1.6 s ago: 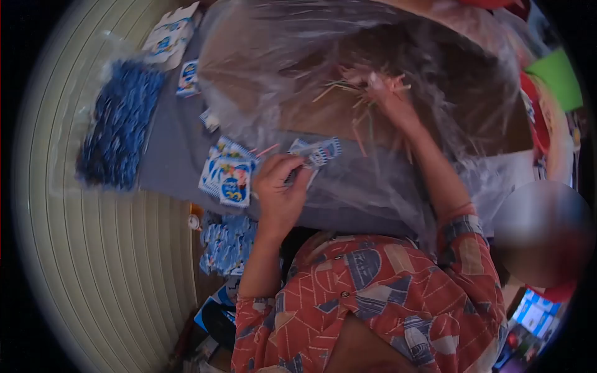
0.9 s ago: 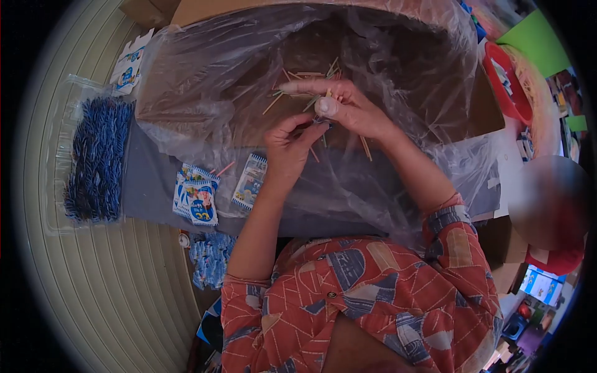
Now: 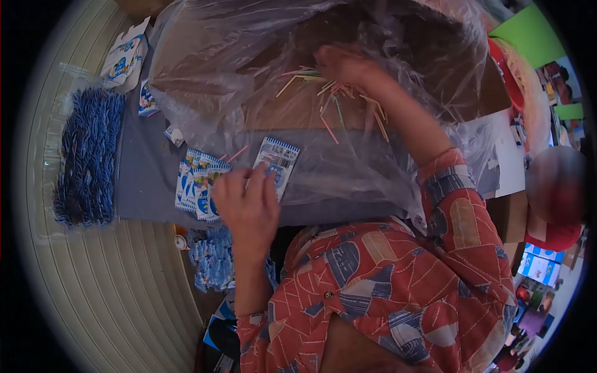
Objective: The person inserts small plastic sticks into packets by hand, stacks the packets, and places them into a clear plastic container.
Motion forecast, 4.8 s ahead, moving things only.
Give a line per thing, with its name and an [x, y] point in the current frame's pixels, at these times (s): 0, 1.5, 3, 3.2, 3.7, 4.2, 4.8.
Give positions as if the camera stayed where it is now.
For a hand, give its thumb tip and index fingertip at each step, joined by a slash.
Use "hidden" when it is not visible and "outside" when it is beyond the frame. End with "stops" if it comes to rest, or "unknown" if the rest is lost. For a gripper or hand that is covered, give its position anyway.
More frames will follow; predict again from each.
loose pile of colored sticks: [331, 87] [334, 79] [334, 79] [334, 79] [320, 83] stops
large clear plastic liner bag: [322, 98] [322, 98] [330, 96] [337, 99] [334, 100] [325, 96] [325, 96]
left hand: [262, 174]/[251, 164] [284, 180]/[281, 171] [390, 187]/[408, 164] [393, 194]/[410, 181] [390, 204]/[395, 198] [295, 184]/[281, 160] [286, 184]/[282, 169]
right hand: [315, 63]/[326, 58] [385, 76]/[376, 61] [439, 39]/[407, 21] [423, 83]/[398, 68] [325, 102]/[316, 92] [363, 94]/[362, 86] [360, 93]/[356, 86]

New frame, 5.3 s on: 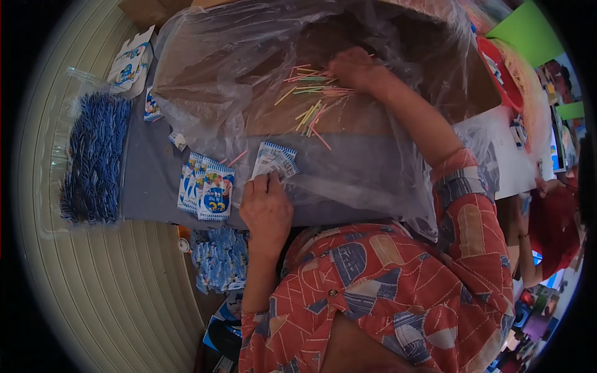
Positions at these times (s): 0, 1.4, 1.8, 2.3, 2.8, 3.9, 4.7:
blue and white printed packet: [276, 163] [289, 141] [305, 119] [306, 124] [215, 184] [216, 191] [216, 191]
bunch of small colored sticks: [340, 75] [379, 63] [321, 83] [296, 112] hidden hidden hidden
loose pile of colored sticks: [312, 88] [312, 80] [312, 80] [312, 80] [313, 92] [320, 94] [325, 85]
left hand: [276, 190]/[275, 174] [279, 157]/[273, 149] [306, 134]/[297, 123] [314, 134]/[310, 116] [210, 189]/[203, 178] [275, 111]/[276, 98] [278, 187]/[267, 173]
right hand: [335, 75]/[333, 73] [389, 37]/[362, 49] [306, 68]/[284, 91] [297, 104]/[277, 113] [303, 78]/[293, 66] [304, 99]/[291, 94] [274, 117]/[267, 111]

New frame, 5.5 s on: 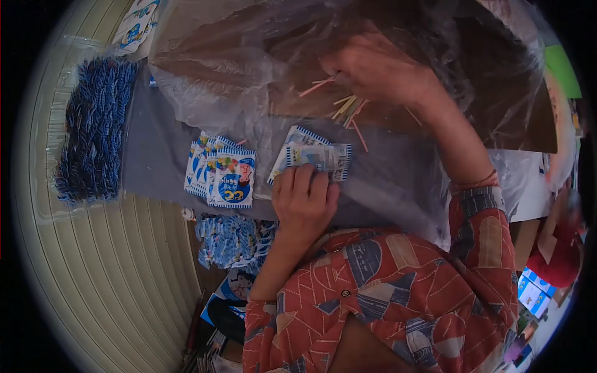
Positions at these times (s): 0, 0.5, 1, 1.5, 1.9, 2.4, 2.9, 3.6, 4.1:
blue and white printed packet: [318, 159] [326, 165] [311, 168] [315, 166] [321, 146] [402, 117] [321, 91] [327, 118] [352, 112]
bunch of small colored sticks: [348, 109] [348, 109] [345, 111] [342, 117] [405, 69] [393, 82] hidden hidden hidden
loose pile of colored sticks: [340, 79] [375, 65] [371, 69] [377, 75] stops
left hand: [324, 185]/[323, 168] [319, 172]/[317, 160] [312, 172]/[312, 166] [310, 170]/[309, 160] [314, 155]/[308, 144] [374, 120]/[368, 108] [318, 104]/[310, 93] [322, 125]/[315, 115] [335, 122]/[330, 112]
right hand: [341, 78]/[328, 70] [349, 74]/[347, 66] [364, 109]/[351, 96] [359, 117]/[345, 109] [393, 83]/[388, 76] [389, 98]/[380, 84] [363, 120]/[354, 104] [362, 129]/[353, 118] [366, 140]/[362, 131]

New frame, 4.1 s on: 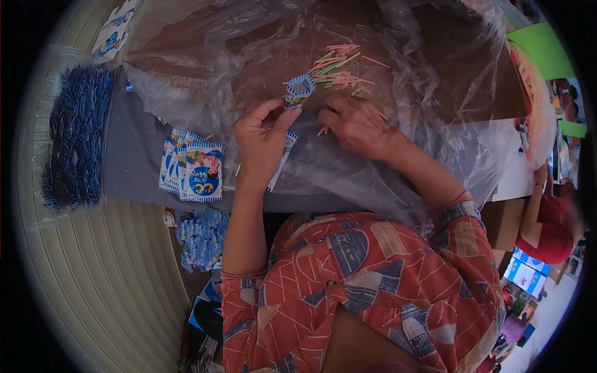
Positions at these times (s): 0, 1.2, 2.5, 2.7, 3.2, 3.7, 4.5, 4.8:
blue and white printed packet: [298, 92] [284, 93] [334, 51] [329, 68] [297, 133] [294, 145] [280, 176] [262, 187]
left hand: [295, 111]/[290, 102] [280, 112]/[275, 99] [330, 67]/[326, 55] [323, 79]/[324, 67] [280, 143]/[284, 123] [279, 151]/[279, 133] [273, 185]/[267, 169] [266, 201]/[254, 186]
right hand: [329, 128]/[325, 119] [331, 80]/[323, 76] [347, 30]/[336, 21] [346, 38]/[332, 36] [366, 67]/[357, 54] [384, 72]/[378, 58] [285, 189]/[269, 167] [271, 200]/[253, 178]

